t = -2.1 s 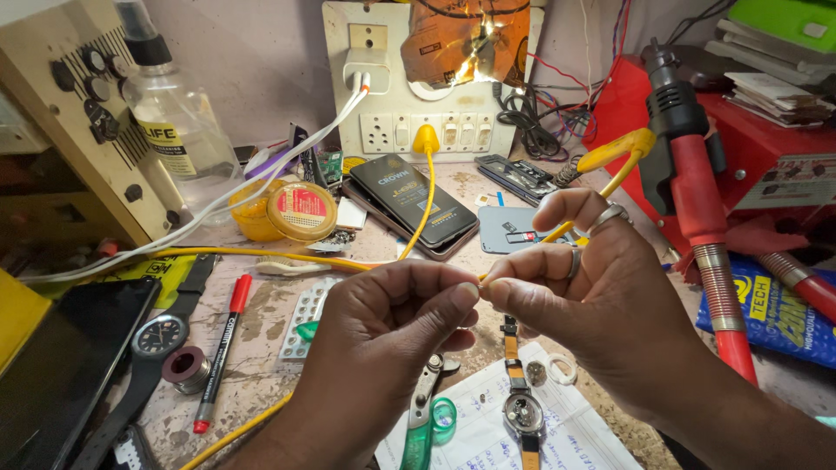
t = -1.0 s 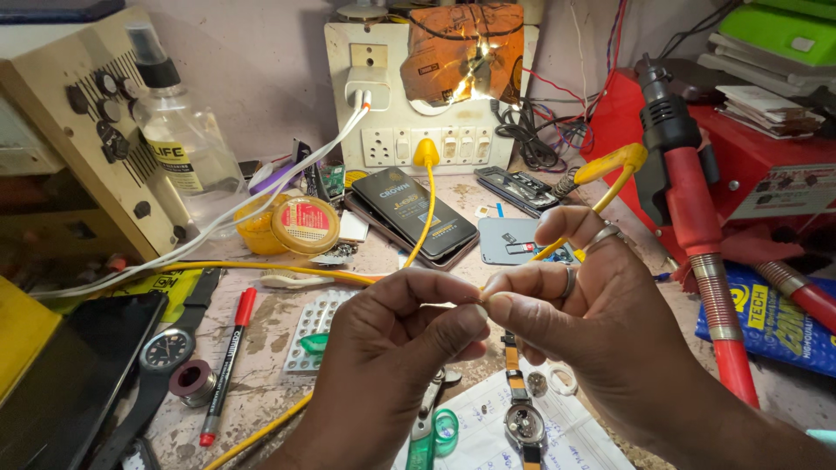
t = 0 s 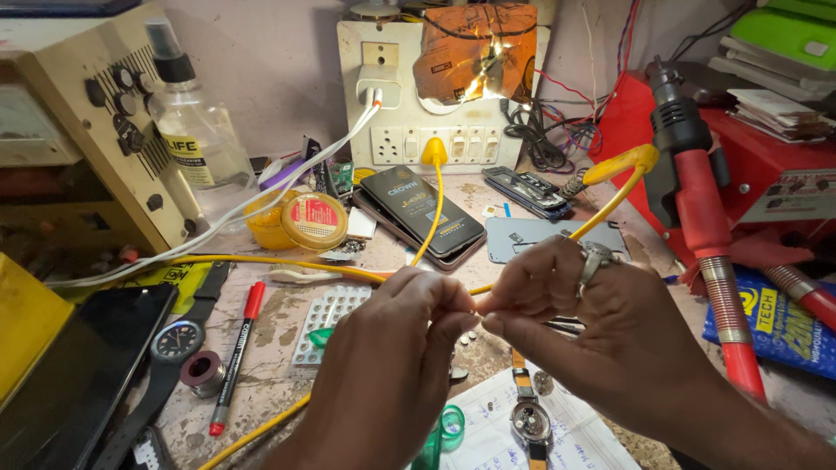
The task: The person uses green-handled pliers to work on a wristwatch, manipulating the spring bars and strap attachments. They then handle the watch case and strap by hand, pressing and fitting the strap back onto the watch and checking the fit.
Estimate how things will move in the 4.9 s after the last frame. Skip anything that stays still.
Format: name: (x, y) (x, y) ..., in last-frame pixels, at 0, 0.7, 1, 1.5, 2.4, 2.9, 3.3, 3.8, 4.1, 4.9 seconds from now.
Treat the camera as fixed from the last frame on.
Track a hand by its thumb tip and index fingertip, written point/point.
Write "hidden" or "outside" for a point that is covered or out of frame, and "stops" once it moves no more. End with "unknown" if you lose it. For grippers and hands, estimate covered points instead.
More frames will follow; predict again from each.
green-handled pliers: (436, 437) (436, 437) (436, 437) (436, 437) (436, 437) (436, 437) (436, 437) (436, 437) (419, 429) (415, 300)
tiny metal watch pin: (477, 315) hidden hidden hidden (502, 312) (497, 316) hidden hidden hidden hidden
left hand: (464, 317)/(455, 312) (460, 338)/(450, 327) (460, 347)/(456, 336) (495, 348)/(483, 304) (486, 313)/(497, 324) (485, 313)/(490, 321) (469, 309)/(465, 316) (409, 266)/(419, 278) (406, 265)/(416, 280) (351, 219)/(361, 237)
right hand: (505, 328)/(502, 310) (494, 351)/(500, 316) (491, 358)/(499, 328) (513, 324)/(546, 281) (531, 313)/(533, 244) (522, 317)/(522, 254) (525, 289)/(522, 276) (428, 417)/(482, 404) (422, 381)/(429, 355) (490, 332)/(438, 219)

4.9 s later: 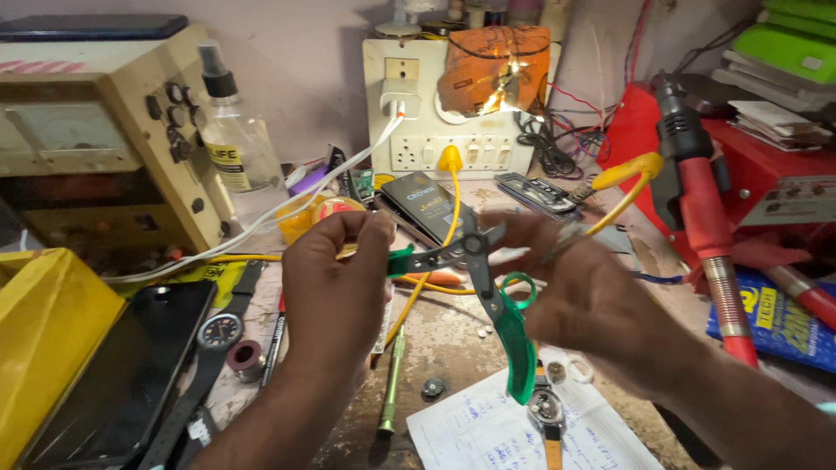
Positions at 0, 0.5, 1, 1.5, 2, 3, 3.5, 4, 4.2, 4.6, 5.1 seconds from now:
green-handled pliers: (478, 272) (481, 224) (544, 243) (547, 245) (497, 304) (494, 302) (495, 302) (496, 306) (494, 305) (493, 308) (501, 303)
tiny metal watch pin: hidden hidden hidden hidden (458, 234) (459, 238) (459, 237) (459, 240) (458, 238) (455, 242) (464, 258)
left hand: (381, 220)/(389, 237) (389, 231)/(400, 245) (465, 272)/(476, 281) (494, 285)/(504, 290) (451, 245)/(461, 253) (458, 255)/(462, 266) (460, 253)/(466, 265) (460, 254)/(466, 266) (458, 255)/(464, 267) stops
right hand: (516, 315)/(462, 220) (520, 264)/(544, 244) (488, 390)/(565, 186) (503, 377)/(551, 185) (532, 369)/(478, 288) (523, 364)/(481, 298) (524, 369)/(483, 289) (520, 365)/(482, 282) (519, 370)/(474, 291) (508, 363)/(463, 304) (511, 351)/(480, 315)

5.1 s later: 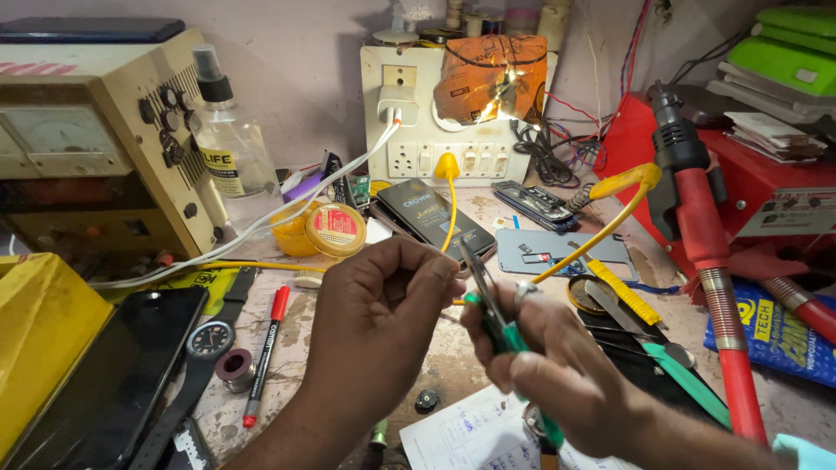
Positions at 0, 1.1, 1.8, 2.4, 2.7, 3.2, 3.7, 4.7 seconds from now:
green-handled pliers: (498, 316) (756, 321) (624, 344) (554, 388) stops
tiny metal watch pin: (461, 269) hidden hidden (489, 341) (488, 337) (494, 347) hidden hidden
left hand: (450, 263)/(456, 279) (459, 306)/(452, 306) (477, 317)/(474, 318) (484, 331)/(479, 333) (480, 330)/(475, 331) (486, 350)/(475, 348) (471, 348)/(457, 342) (581, 390)/(523, 367)
right hand: (508, 365)/(477, 326) (701, 352)/(664, 251) (642, 291)/(675, 292) (535, 346)/(538, 318) (515, 336)/(516, 306) (511, 356)/(505, 324) (518, 350)/(513, 306) (604, 312)/(593, 309)

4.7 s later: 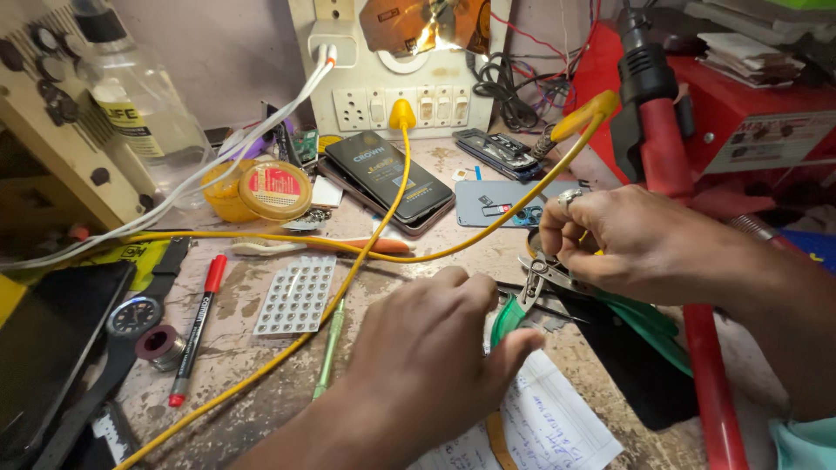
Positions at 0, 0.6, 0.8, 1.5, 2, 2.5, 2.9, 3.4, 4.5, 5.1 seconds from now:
green-handled pliers: (533, 292) (539, 297) (547, 277) (432, 247) (398, 243) (410, 269) (416, 272) (417, 275) (409, 281) (365, 249)
left hand: (539, 343)/(482, 323) (542, 301)/(497, 309) (554, 280)/(527, 310) (426, 237)/(444, 234) (424, 249)/(418, 234) (445, 316)/(410, 272) (451, 315)/(420, 241) (459, 304)/(422, 228) (435, 309)/(430, 223) (397, 292)/(396, 250)
right hand: (570, 262)/(559, 259) (569, 241)/(556, 237) (582, 214)/(581, 213) (481, 187)/(507, 177) (443, 170)/(462, 151) (464, 189)/(494, 144) (454, 208)/(494, 172) (461, 215)/(508, 171) (450, 218)/(490, 194) (449, 317)/(447, 303)

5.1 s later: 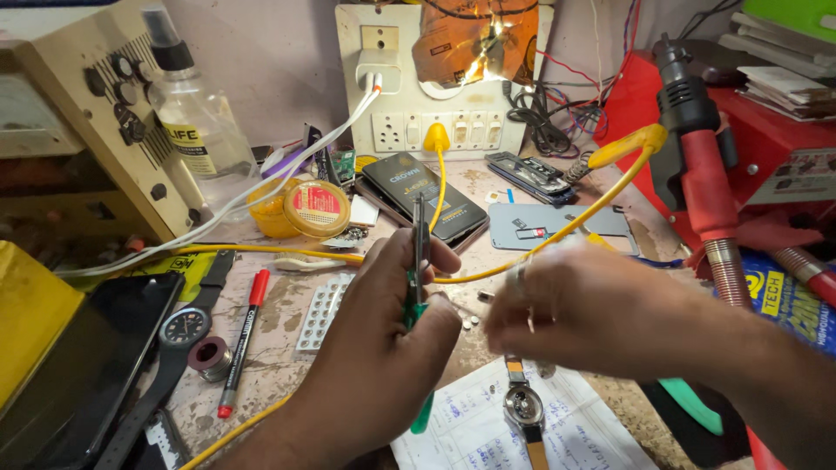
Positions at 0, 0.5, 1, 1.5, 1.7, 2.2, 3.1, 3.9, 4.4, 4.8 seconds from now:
green-handled pliers: (417, 272) (429, 278) (436, 279) (473, 312) (485, 323) (491, 329) (488, 328) (497, 333) (488, 335) (495, 338)
left hand: (444, 314)/(442, 272) (454, 314)/(448, 272) (456, 324)/(456, 283) (487, 358)/(491, 317) (505, 371)/(506, 324) (510, 380)/(525, 307) (501, 379)/(521, 295) (509, 383)/(520, 315) (503, 361)/(505, 288) (500, 374)/(509, 321)
right hand: (491, 340)/(487, 325) (510, 393)/(520, 387) (506, 402)/(523, 394) (557, 240)/(547, 229) (557, 266)/(541, 247) (553, 277)/(539, 263) (546, 272)/(530, 258) (542, 287)/(539, 246) stops

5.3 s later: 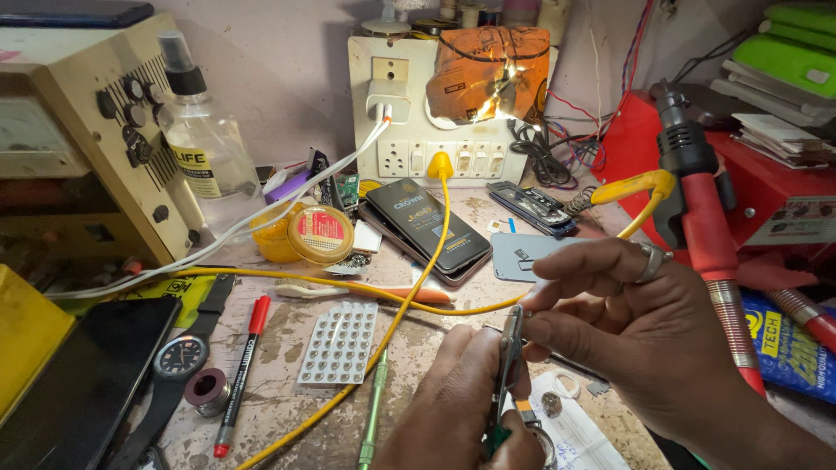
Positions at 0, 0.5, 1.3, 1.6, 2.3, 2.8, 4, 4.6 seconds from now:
left hand: (508, 416)/(515, 357) (505, 430)/(511, 372) (516, 435)/(515, 384) (516, 436)/(510, 390) (514, 424)/(505, 375) (515, 428)/(505, 391) (508, 420)/(498, 356) (508, 420)/(493, 342)
right hand: (547, 326)/(544, 269) (550, 328)/(545, 285) (547, 328)/(535, 299) (562, 305)/(537, 283) (554, 327)/(547, 284) (540, 327)/(546, 286) (546, 325)/(534, 280) (541, 324)/(546, 289)

